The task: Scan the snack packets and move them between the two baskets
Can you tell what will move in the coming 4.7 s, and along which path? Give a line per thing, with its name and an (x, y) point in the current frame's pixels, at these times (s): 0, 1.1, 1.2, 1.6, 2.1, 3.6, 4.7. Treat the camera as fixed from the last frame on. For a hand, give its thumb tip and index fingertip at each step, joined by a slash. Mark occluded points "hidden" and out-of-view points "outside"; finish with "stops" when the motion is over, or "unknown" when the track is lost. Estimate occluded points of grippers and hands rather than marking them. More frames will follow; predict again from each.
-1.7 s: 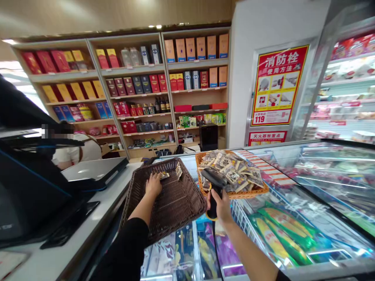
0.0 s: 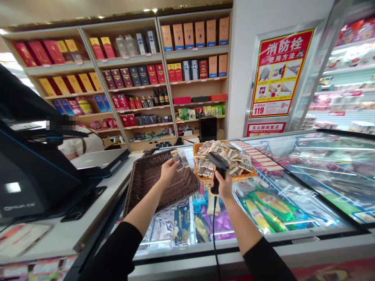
black and yellow barcode scanner: (218, 169) (206, 172) (206, 172) (203, 176) (201, 177) (195, 182) (237, 168)
small clear snack packet: hidden (175, 155) (175, 156) (163, 169) (178, 173) (170, 166) (205, 145)
left hand: (182, 160)/(181, 159) (179, 159)/(176, 159) (178, 160)/(175, 159) (163, 164)/(167, 166) (183, 176)/(175, 172) (173, 165)/(170, 163) (206, 149)/(200, 146)
right hand: (215, 171)/(215, 172) (203, 175)/(203, 180) (204, 174)/(204, 179) (199, 179)/(201, 183) (198, 183)/(199, 186) (195, 190)/(193, 184) (238, 167)/(232, 167)

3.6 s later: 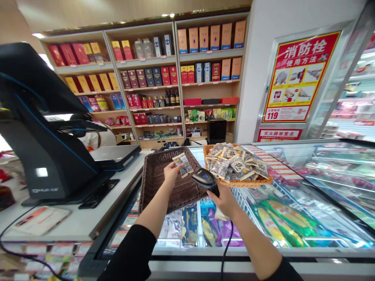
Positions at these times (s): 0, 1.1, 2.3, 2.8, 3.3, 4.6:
black and yellow barcode scanner: (208, 183) (253, 172) hidden (246, 197) (240, 195) (217, 189)
dark brown wicker basket: (170, 180) (170, 180) (164, 172) stops
small clear snack packet: (183, 165) (218, 147) hidden hidden hidden hidden
small clear snack packet: hidden hidden hidden (221, 152) (210, 152) (178, 174)
left hand: (185, 164)/(183, 162) (219, 150)/(213, 147) (177, 197)/(175, 187) (227, 157)/(219, 154) (207, 153)/(206, 154) (182, 172)/(181, 173)
right hand: (209, 190)/(206, 184) (255, 171)/(248, 170) unknown

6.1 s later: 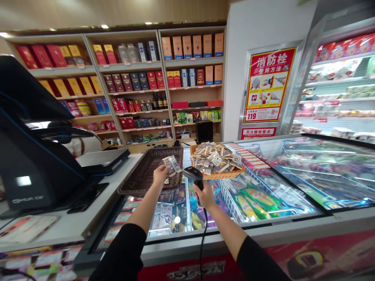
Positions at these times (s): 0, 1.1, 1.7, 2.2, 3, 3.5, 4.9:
black and yellow barcode scanner: (196, 178) (195, 182) (226, 180) (241, 182) (202, 179) (199, 180) (229, 178)
small clear snack packet: (172, 164) (168, 169) (157, 175) stops
small clear snack packet: hidden hidden hidden (213, 152) (179, 160) (183, 161) (171, 171)
left hand: (173, 164)/(171, 164) (167, 169)/(165, 167) (202, 161)/(203, 159) (225, 160)/(212, 153) (181, 164)/(178, 159) (184, 166)/(183, 160) unknown
right hand: (194, 185)/(195, 187) (193, 186)/(195, 189) (225, 180)/(224, 184) (240, 180)/(239, 186) (200, 181)/(200, 186) (196, 185)/(195, 187) (227, 178)/(227, 183)

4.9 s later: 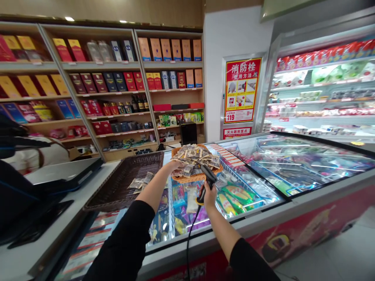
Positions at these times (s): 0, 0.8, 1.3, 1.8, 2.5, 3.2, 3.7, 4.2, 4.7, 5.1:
black and yellow barcode scanner: (207, 180) (175, 186) (178, 184) (209, 186) (192, 187) (175, 195) (182, 192) (210, 180) (211, 180) (181, 184)
small clear snack packet: hidden (154, 170) (149, 171) (147, 179) hidden hidden hidden hidden hidden hidden
small clear snack packet: hidden hidden hidden (181, 166) (156, 169) (155, 172) (150, 177) (146, 186) (146, 186) hidden
small clear snack packet: hidden hidden hidden hidden hidden hidden hidden hidden (182, 163) (170, 166)
right hand: (205, 180)/(206, 185) (174, 195)/(174, 194) (177, 193)/(178, 194) (207, 185)/(209, 190) (189, 192)/(190, 195) (172, 201)/(174, 203) (179, 193)/(181, 197) (208, 180)/(210, 184) (207, 180)/(209, 185) (180, 189)/(181, 193)

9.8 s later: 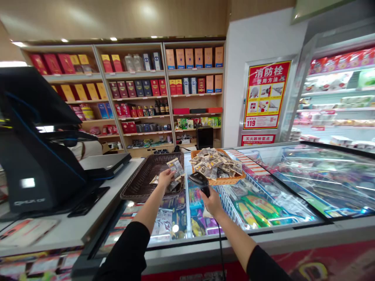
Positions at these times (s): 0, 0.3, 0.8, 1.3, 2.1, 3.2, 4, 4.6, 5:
black and yellow barcode scanner: (201, 183) (197, 185) (198, 184) (229, 183) (202, 184) (221, 182) (230, 182) (223, 181) (200, 184)
small clear snack packet: hidden hidden hidden hidden (179, 168) (159, 182) (159, 182) hidden hidden
small clear snack packet: hidden hidden hidden hidden hidden hidden (200, 161) (188, 166) (181, 168)
left hand: (178, 169)/(176, 171) (177, 169)/(176, 168) (171, 170)/(168, 165) (208, 169)/(205, 168) (181, 168)/(179, 168) (176, 169)/(173, 162) (209, 166)/(201, 161) (191, 168)/(184, 162) (181, 168)/(179, 167)
right hand: (201, 191)/(202, 193) (197, 194)/(197, 194) (198, 194)/(199, 195) (228, 183)/(229, 190) (201, 190)/(201, 192) (217, 184)/(218, 190) (228, 183)/(228, 188) (220, 187)/(220, 189) (200, 193)/(200, 194)

